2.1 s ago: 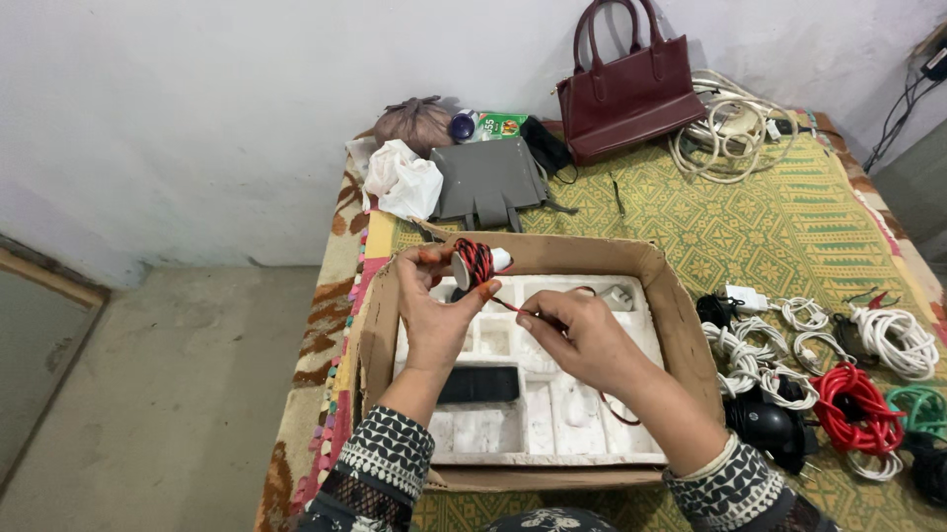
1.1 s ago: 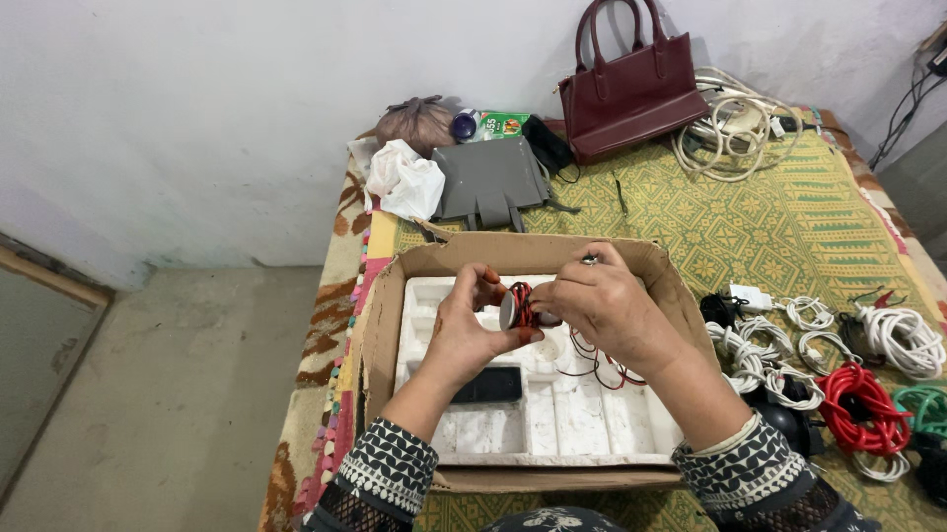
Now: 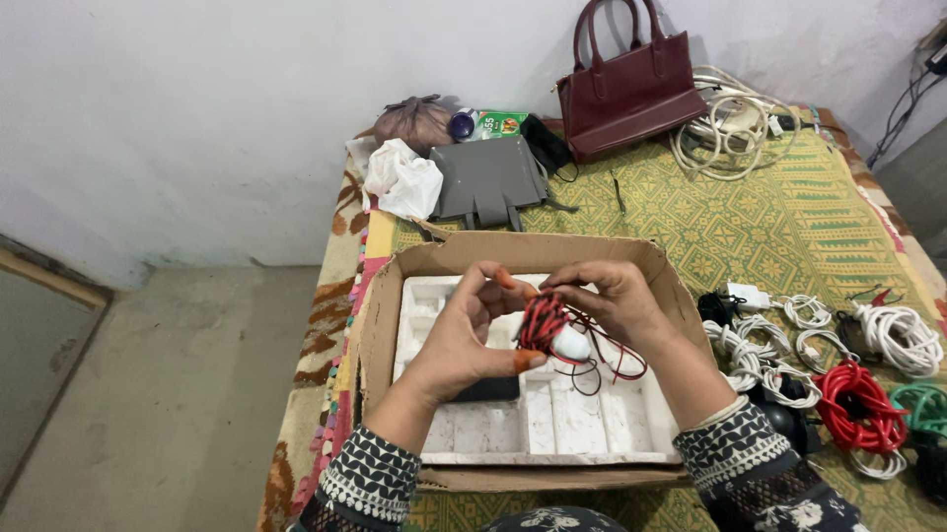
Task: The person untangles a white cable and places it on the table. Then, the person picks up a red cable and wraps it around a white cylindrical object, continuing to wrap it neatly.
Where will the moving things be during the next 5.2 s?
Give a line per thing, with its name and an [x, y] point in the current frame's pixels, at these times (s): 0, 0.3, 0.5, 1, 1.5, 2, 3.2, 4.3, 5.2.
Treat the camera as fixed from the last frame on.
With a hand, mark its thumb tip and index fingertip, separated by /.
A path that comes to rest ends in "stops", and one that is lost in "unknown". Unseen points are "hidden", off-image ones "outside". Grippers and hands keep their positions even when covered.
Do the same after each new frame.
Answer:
white cylindrical holder with red and black cable: [550, 330] [530, 303] [517, 295] [479, 275] [501, 272] [517, 284] [503, 269] [474, 271] [532, 314]
left hand: [538, 366]/[512, 288] [521, 333]/[491, 270] [504, 317]/[478, 265] [462, 297]/[441, 249] [486, 298]/[452, 241] [512, 318]/[469, 253] [507, 294]/[449, 254] [496, 289]/[437, 258] [543, 348]/[511, 281]
right hand: [558, 295]/[550, 289] [553, 299]/[540, 288] [556, 293]/[540, 284] [576, 292]/[569, 296] [561, 297]/[580, 304] [565, 323]/[560, 274] [512, 344]/[505, 339] [539, 330]/[535, 323] [549, 295]/[550, 277]

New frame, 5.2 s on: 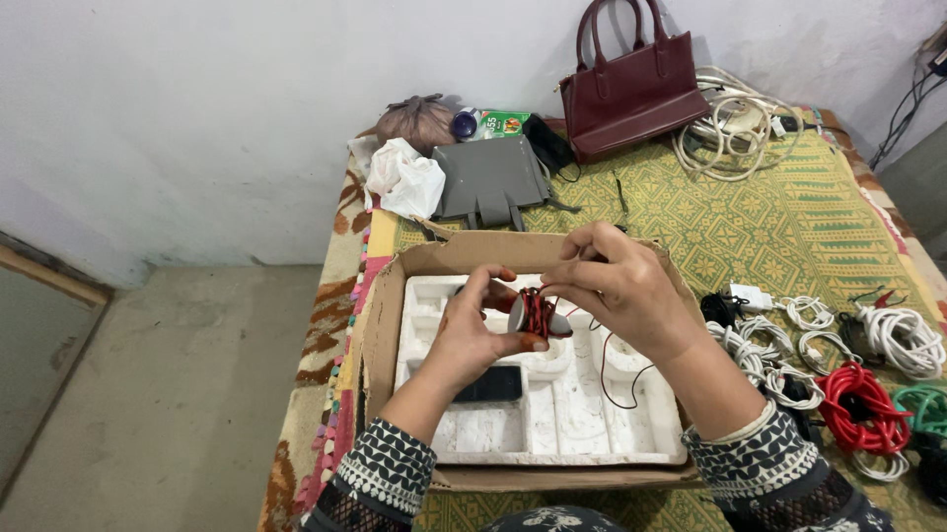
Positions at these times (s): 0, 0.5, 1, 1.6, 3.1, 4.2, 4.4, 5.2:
white cylindrical holder with red and black cable: [536, 315] [539, 322] [546, 328] [551, 328] [494, 257] [518, 267] [496, 261] [516, 291]
left hand: [546, 349]/[515, 281] [556, 358]/[521, 285] [566, 361]/[529, 289] [557, 362]/[521, 290] [485, 291]/[449, 222] [525, 301]/[461, 234] [511, 287]/[444, 238] [528, 312]/[510, 268]
right hand: [553, 296]/[554, 278] [557, 303]/[553, 289] [550, 306]/[547, 291] [558, 296]/[555, 301] [555, 361]/[542, 330] [527, 330]/[527, 330] [516, 344]/[516, 340] [539, 320]/[545, 304]

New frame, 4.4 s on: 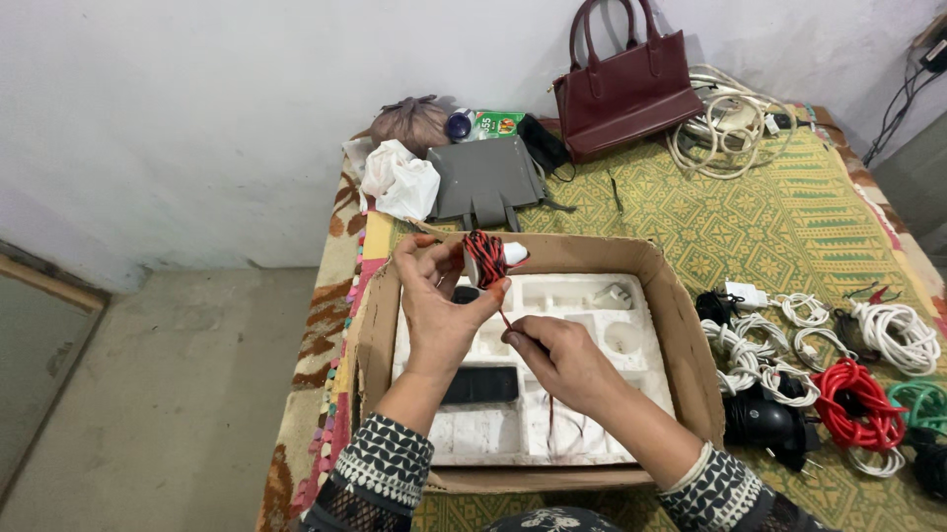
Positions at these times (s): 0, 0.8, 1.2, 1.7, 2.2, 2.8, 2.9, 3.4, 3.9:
white cylindrical holder with red and black cable: [490, 257] [510, 287] [510, 293] [504, 289] [528, 303] [542, 327] [548, 330] [550, 323] [481, 264]
left hand: [505, 283]/[437, 235] [522, 308]/[504, 265] [513, 307]/[499, 273] [515, 302]/[496, 276] [535, 322]/[519, 279] [542, 361]/[534, 301] [545, 367]/[542, 304] [545, 360]/[535, 270] [476, 297]/[427, 201]
right hand: [511, 340]/[511, 336] [533, 315]/[539, 299] [527, 317]/[536, 301] [527, 323]/[534, 304] [542, 308]/[544, 288] [569, 306]/[558, 301] [567, 302]/[558, 296] [559, 288]/[560, 277] [567, 319]/[559, 302]

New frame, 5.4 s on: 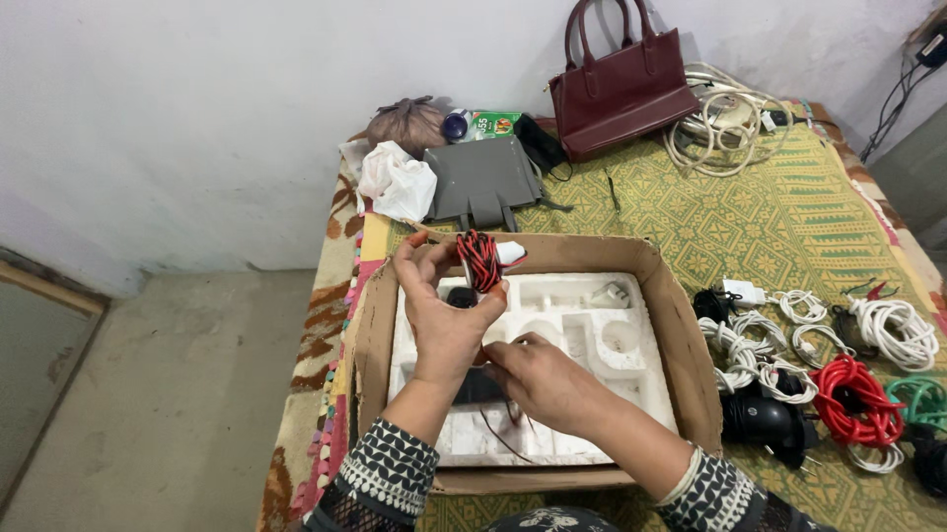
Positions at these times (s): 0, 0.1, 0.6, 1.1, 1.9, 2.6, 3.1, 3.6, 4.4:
white cylindrical holder with red and black cable: [482, 259] [481, 267] [500, 288] [513, 296] [527, 304] [556, 327] [519, 274] [486, 243] [528, 268]
left hand: [504, 287]/[430, 232] [501, 290]/[428, 239] [510, 303]/[490, 262] [519, 309]/[507, 269] [539, 332]/[522, 286] [541, 354]/[544, 292] [507, 295]/[476, 231] [478, 272]/[460, 209] [512, 295]/[509, 237]
right hand: [501, 378]/[485, 363] [495, 378]/[497, 373] [532, 323]/[525, 304] [540, 310]/[540, 296] [554, 303]/[555, 286] [558, 285]/[558, 275] [535, 322]/[532, 305] [558, 338]/[555, 334] [570, 302]/[596, 214]

